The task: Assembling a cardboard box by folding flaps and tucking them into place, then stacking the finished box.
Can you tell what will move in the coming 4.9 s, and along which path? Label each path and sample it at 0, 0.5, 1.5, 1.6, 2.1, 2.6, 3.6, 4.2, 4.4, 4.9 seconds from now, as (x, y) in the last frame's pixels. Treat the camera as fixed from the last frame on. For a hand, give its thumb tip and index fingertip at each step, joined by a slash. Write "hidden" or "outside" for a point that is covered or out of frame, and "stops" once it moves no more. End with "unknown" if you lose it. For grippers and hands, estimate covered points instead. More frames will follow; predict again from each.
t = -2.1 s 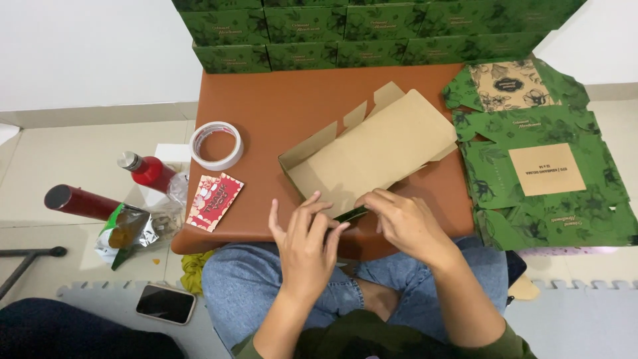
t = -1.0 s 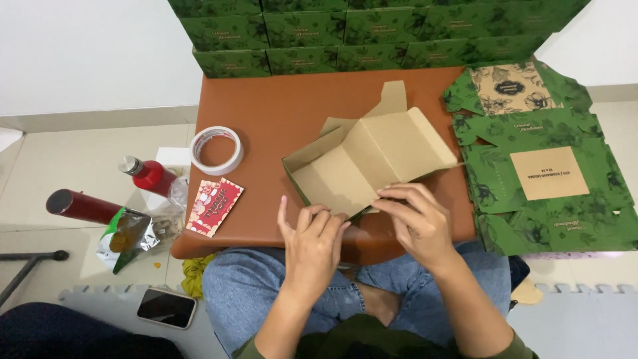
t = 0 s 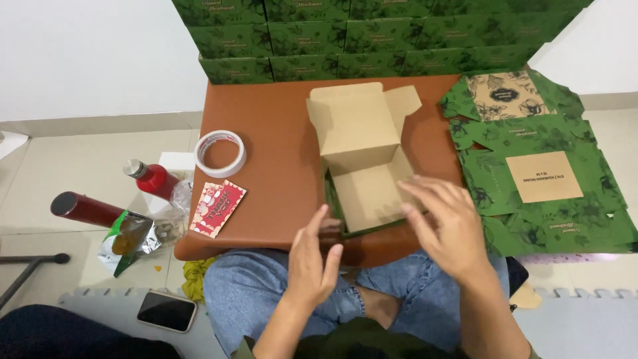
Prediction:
green floral cardboard box: (367, 170) (368, 166) (362, 165) (362, 164) (373, 165) (374, 154) (374, 154) (374, 154) (373, 155) (381, 182)
red patterned card: (221, 207) (221, 207) (221, 207) (221, 207) (221, 207) (210, 205) hidden (403, 188) stops
left hand: (339, 246)/(323, 206) (345, 208)/(343, 203) (354, 202)/(354, 206) (356, 204)/(354, 207) (309, 210)/(310, 194) (214, 221)/(212, 218) (359, 177)/(364, 185) (382, 178)/(385, 173) (355, 173)/(356, 165) (331, 168)/(329, 151)
right hand: (406, 204)/(398, 185) (387, 230)/(380, 218) (385, 230)/(375, 223) (382, 232)/(373, 224) (378, 254)/(375, 214) (384, 239)/(375, 226) (393, 169)/(393, 173) (426, 99)/(451, 67) (435, 103)/(455, 67) (436, 171)/(449, 133)

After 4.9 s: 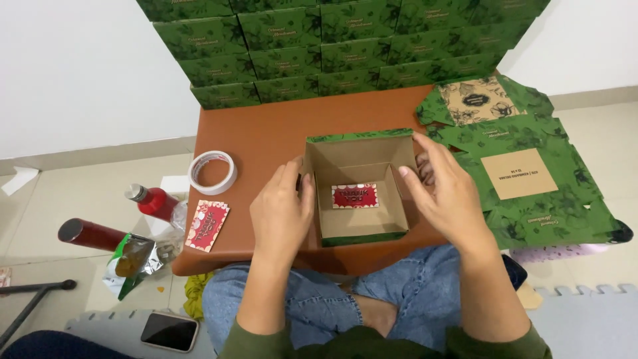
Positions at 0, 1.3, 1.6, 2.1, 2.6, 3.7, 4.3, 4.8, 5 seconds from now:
green floral cardboard box: (359, 187) (359, 200) (353, 198) (353, 199) (355, 197) (335, 158) outside outside outside
left hand: (306, 176)/(304, 160) (306, 199)/(313, 171) (308, 220)/(308, 180) (318, 233)/(316, 215) (317, 231)/(315, 221) (301, 200)/(287, 173) outside outside outside
right hand: (404, 173)/(413, 137) (407, 208)/(393, 179) (403, 222)/(389, 186) (400, 232)/(400, 209) (397, 233)/(396, 221) (358, 199)/(378, 172) outside outside outside

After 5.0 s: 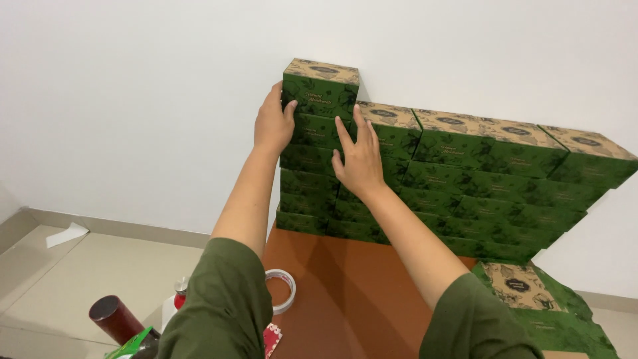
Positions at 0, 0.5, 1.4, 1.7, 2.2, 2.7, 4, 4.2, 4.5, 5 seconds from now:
green floral cardboard box: (320, 88) (324, 101) (324, 101) (324, 101) (324, 101) (324, 101) (324, 101) hidden hidden hidden
flat green cardboard box blank: (538, 321) (538, 321) (538, 321) (538, 321) (538, 321) (525, 344) (455, 306) (403, 314) (388, 305) (394, 301)
left hand: (292, 101)/(281, 83) (295, 109)/(263, 82) outside/(407, 352) outside/(408, 349) outside/(474, 354) outside/(503, 356) outside outside outside outside
right hand: (337, 147)/(336, 117) (351, 181)/(343, 146) outside/(423, 354) outside/(424, 354) outside outside outside outside outside outside

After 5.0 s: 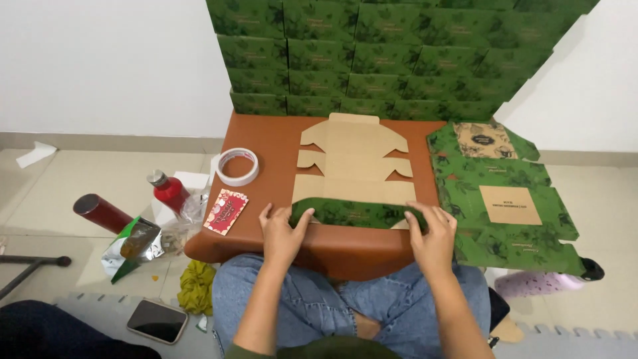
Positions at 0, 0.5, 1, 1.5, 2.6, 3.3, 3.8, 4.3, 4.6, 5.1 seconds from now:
flat green cardboard box blank: (353, 177) (362, 175) (358, 176) (359, 176) (364, 189) (365, 188) (352, 195) (349, 196) (341, 197) (344, 200)
left hand: (311, 213)/(304, 214) (319, 214)/(319, 194) (313, 211)/(318, 201) (306, 210)/(318, 200) (306, 198)/(299, 199) (309, 199)/(293, 191) (299, 172)/(293, 161) (327, 169)/(325, 143) (353, 212)/(343, 188) (354, 212)/(345, 189)
right hand: (407, 215)/(404, 206) (370, 222)/(367, 207) (371, 233)/(376, 213) (324, 225)/(331, 205) (408, 206)/(427, 176) (316, 209)/(321, 185) (388, 221)/(388, 202) (354, 240)/(366, 219) (353, 244)/(378, 204) (362, 183)/(370, 166)

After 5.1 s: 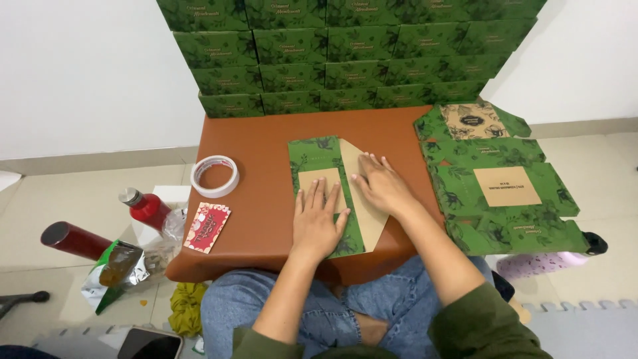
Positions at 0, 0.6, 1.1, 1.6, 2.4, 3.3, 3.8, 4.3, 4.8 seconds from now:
flat green cardboard box blank: (337, 197) (340, 198) (357, 193) (328, 197) (325, 199) (337, 174) (344, 154) (356, 177) (356, 173)
left hand: (349, 209)/(337, 185) (374, 231)/(365, 205) (337, 207)/(326, 183) (303, 230)/(293, 198) (306, 213)/(311, 191) (354, 244)/(344, 217) (329, 195)/(323, 170) (336, 249)/(340, 242) (343, 249)/(346, 237)
right hand: (355, 178)/(362, 159) (381, 220)/(387, 200) (412, 199)/(409, 189) (343, 203)/(344, 174) (316, 157)/(325, 136) (381, 129)/(384, 119) (380, 185)/(376, 164) (408, 243)/(402, 236) (370, 249)/(374, 222)

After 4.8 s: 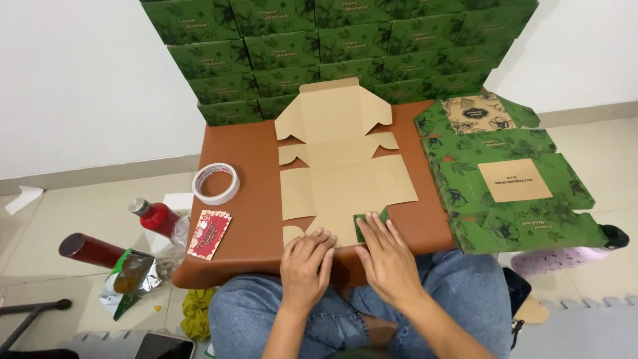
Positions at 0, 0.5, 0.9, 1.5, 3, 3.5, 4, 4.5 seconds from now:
left hand: (331, 249)/(333, 238) (332, 243)/(330, 235) (370, 216)/(356, 187) (370, 216)/(359, 191) (370, 216)/(358, 192) (372, 215)/(356, 194) (371, 215)/(354, 200) (360, 209)/(349, 204)
right hand: (359, 248)/(362, 220) (362, 250)/(363, 226) (371, 228)/(394, 203) (381, 196)/(367, 174) (363, 169)/(362, 149) (352, 154)/(352, 138) (348, 152)/(352, 138) (379, 225)/(373, 203)

